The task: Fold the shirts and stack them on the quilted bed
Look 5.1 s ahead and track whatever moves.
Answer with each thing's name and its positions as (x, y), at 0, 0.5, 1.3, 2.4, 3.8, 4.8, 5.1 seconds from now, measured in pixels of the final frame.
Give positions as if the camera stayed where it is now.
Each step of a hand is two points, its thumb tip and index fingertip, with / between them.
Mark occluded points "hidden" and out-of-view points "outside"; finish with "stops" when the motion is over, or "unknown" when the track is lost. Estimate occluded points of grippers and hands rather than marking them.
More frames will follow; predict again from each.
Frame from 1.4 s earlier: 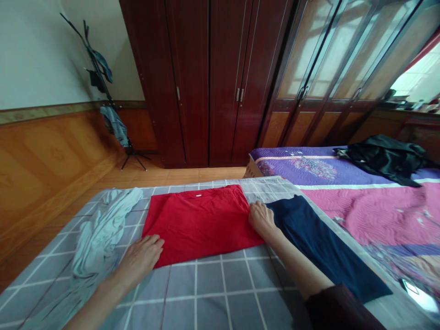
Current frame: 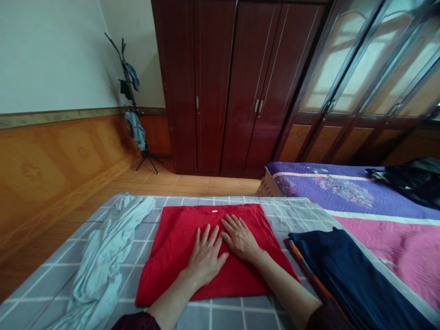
left hand: (226, 252)/(224, 232) (226, 252)/(224, 232) (226, 253)/(224, 232) (191, 225)/(193, 224) (198, 225)/(194, 210) (206, 270)/(207, 243) (170, 264)/(167, 241)
right hand: (227, 226)/(228, 212) (227, 219)/(228, 210) (240, 225)/(247, 211) (223, 263)/(223, 240) stops

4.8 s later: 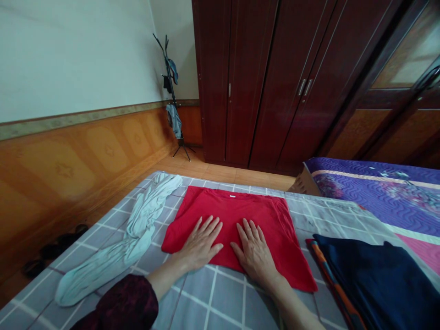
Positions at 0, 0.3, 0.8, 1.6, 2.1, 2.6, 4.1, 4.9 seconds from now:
left hand: (216, 244)/(221, 223) (188, 231)/(188, 213) (218, 239)/(224, 222) (214, 246)/(215, 225) (214, 246)/(215, 224) (215, 245)/(214, 225) (203, 231)/(199, 212) (173, 207)/(174, 202)
right hand: (233, 243)/(237, 225) (232, 243)/(237, 225) (224, 252)/(220, 233) (225, 260)/(226, 237) (242, 223)/(249, 210) (211, 214)/(213, 202) (284, 254)/(293, 241) (290, 248)/(291, 250)

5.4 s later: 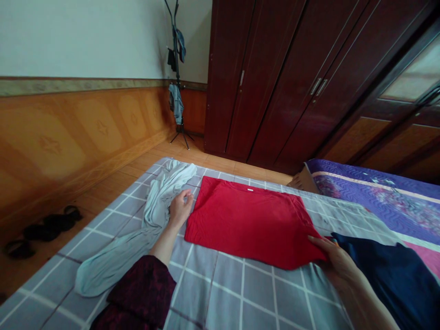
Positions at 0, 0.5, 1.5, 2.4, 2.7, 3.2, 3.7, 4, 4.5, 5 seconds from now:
red shirt: (251, 223) (225, 213) (221, 212) (224, 214) (225, 214) (241, 238) (237, 234) stops
left hand: (191, 195)/(192, 191) (193, 195)/(195, 192) (203, 203)/(196, 210) (190, 231)/(187, 238) (190, 234)/(189, 238) (211, 253)/(213, 257) (220, 200)/(214, 205) (226, 204)/(216, 193) (230, 206)/(221, 193) (217, 199)/(210, 189)
right hand: (304, 237)/(308, 232) (216, 205)/(214, 197) (230, 249)/(225, 240) (254, 254)/(251, 257) (257, 255)/(250, 256) (289, 279)/(280, 274) (222, 275)/(219, 250) (226, 272)/(220, 251) (226, 275)/(219, 250) (224, 278)/(217, 251)

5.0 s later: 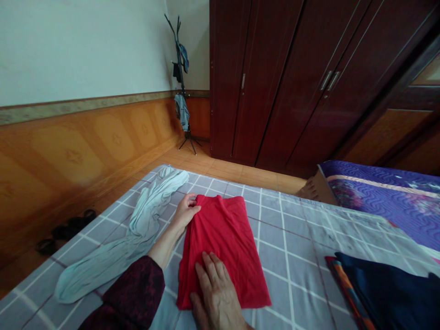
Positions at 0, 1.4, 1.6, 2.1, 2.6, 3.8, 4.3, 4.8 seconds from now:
left hand: (201, 208)/(197, 196) (219, 220)/(213, 203) (220, 221)/(211, 202) (212, 212)/(207, 199) (194, 206)/(193, 209) (198, 218)/(195, 210) (195, 235)/(189, 240) (199, 235)/(199, 227)
right hand: (198, 296)/(192, 266) (229, 231)/(226, 224) (240, 206)/(240, 205) (247, 202)/(246, 204) (245, 204)/(242, 206) (238, 205)/(240, 198) (227, 210)/(230, 203) (225, 211)/(229, 201)

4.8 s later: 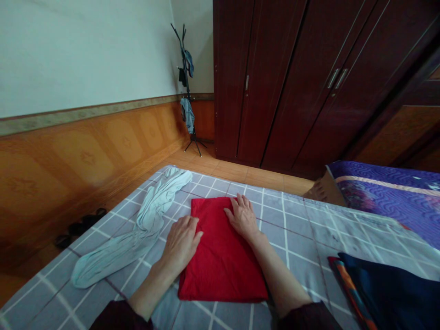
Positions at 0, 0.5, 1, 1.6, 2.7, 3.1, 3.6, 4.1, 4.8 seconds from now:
left hand: (201, 231)/(201, 223) (225, 251)/(211, 218) (224, 237)/(222, 211) (219, 218)/(221, 203) (214, 241)/(213, 221) unknown
right hand: (226, 209)/(231, 200) (228, 210)/(233, 197) (230, 210)/(229, 200) (227, 216)/(226, 201) (223, 219)/(225, 206) (212, 223)/(216, 207) (212, 246)/(212, 226) (210, 271)/(211, 245) (241, 269)/(239, 247)

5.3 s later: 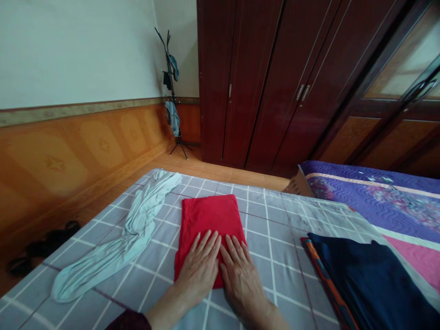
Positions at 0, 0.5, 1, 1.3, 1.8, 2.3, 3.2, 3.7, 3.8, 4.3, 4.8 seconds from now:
left hand: (217, 261)/(225, 240) (206, 243)/(208, 222) (230, 242)/(235, 225) (231, 241)/(236, 225) (233, 232)/(235, 216) (207, 205)/(201, 196) (203, 250)/(203, 229) (200, 248)/(202, 229) unknown
right hand: (225, 265)/(219, 244) (233, 260)/(230, 239) (230, 264)/(230, 241) (232, 262)/(231, 240) (232, 262)/(231, 239) (232, 263)/(231, 240) (230, 265)/(230, 240) (230, 258)/(231, 236) (232, 252)/(236, 233) (216, 236)/(216, 216) (222, 203)/(229, 194)

